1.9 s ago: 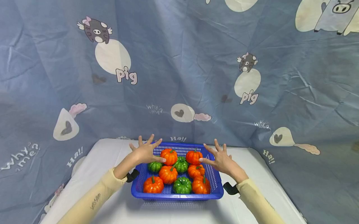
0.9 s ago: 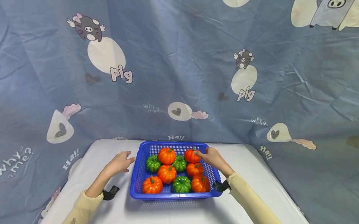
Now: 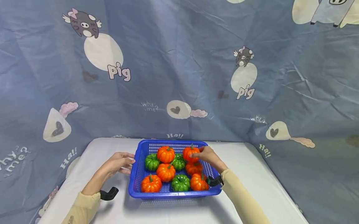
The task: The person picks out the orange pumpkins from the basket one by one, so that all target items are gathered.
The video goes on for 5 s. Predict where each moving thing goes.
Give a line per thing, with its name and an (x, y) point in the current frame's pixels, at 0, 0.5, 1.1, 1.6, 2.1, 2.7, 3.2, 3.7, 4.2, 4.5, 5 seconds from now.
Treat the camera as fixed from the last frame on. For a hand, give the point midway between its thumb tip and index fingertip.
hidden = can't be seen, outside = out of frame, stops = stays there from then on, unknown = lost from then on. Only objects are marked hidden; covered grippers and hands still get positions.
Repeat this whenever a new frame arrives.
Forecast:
orange pumpkin: (191, 154) (204, 156) (228, 150) (229, 155) stops
right hand: (190, 155) (204, 155) (227, 151) (228, 156) (228, 159) (223, 152) (203, 164) (197, 174) (197, 184) (196, 184) (195, 175)

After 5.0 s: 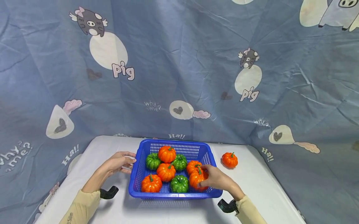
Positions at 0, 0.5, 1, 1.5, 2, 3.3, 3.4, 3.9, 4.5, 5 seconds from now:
orange pumpkin: (199, 179) (220, 160) (242, 162) (247, 171) stops
orange pumpkin: (194, 167) (194, 167) (194, 167) (194, 167) (194, 167) (194, 167) (194, 167) (195, 169) (195, 166) (213, 159)
right hand: (195, 177) (218, 158) (239, 159) (246, 167) (244, 167) (200, 153) (197, 155) (190, 166) (190, 164) (210, 156)

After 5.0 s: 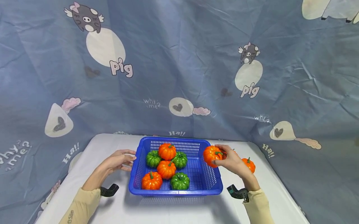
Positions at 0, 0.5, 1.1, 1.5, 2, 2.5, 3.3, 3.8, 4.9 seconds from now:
orange pumpkin: (213, 156) (236, 162) (232, 168) stops
orange pumpkin: (167, 152) (167, 152) (167, 152) (167, 152) (167, 152) (167, 152) (167, 152) (167, 152) (194, 156)
right hand: (210, 153) (232, 159) (230, 166) (230, 165) (224, 152) (196, 148) (172, 145) (165, 152) (194, 154)

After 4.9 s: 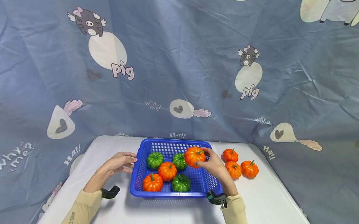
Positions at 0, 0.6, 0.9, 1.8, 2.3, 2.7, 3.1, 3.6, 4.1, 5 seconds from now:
orange pumpkin: (195, 157) (251, 168) (253, 176) (247, 177) stops
orange pumpkin: (153, 183) (153, 183) (153, 183) (153, 183) (153, 183) (153, 183) (153, 183) (153, 183) (151, 184) (169, 173)
right hand: (195, 156) (251, 167) (250, 176) (246, 179) (235, 159) (201, 158) (184, 161) (155, 172) (149, 182) (167, 170)

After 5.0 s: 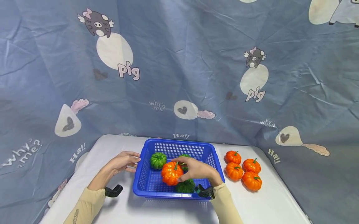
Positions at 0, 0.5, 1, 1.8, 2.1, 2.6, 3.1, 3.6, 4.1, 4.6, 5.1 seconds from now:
orange pumpkin: (172, 174) (219, 161) (274, 176) (268, 183) stops
orange pumpkin: (172, 173) (172, 173) (172, 173) (172, 173) (172, 173) (172, 173) (172, 173) (172, 172) (173, 172) (173, 173) (191, 161)
right hand: (170, 170) (217, 160) (272, 175) (271, 175) (255, 157) (207, 155) (185, 160) (168, 170) (170, 169) (171, 173) (189, 160)

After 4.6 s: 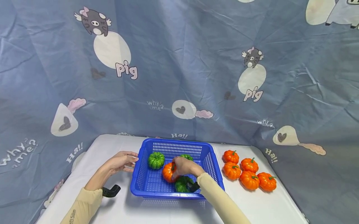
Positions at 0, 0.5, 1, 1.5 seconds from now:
orange pumpkin: (171, 172) (189, 160) (233, 170) (238, 185)
right hand: (169, 173) (187, 159) (233, 168) (235, 188)

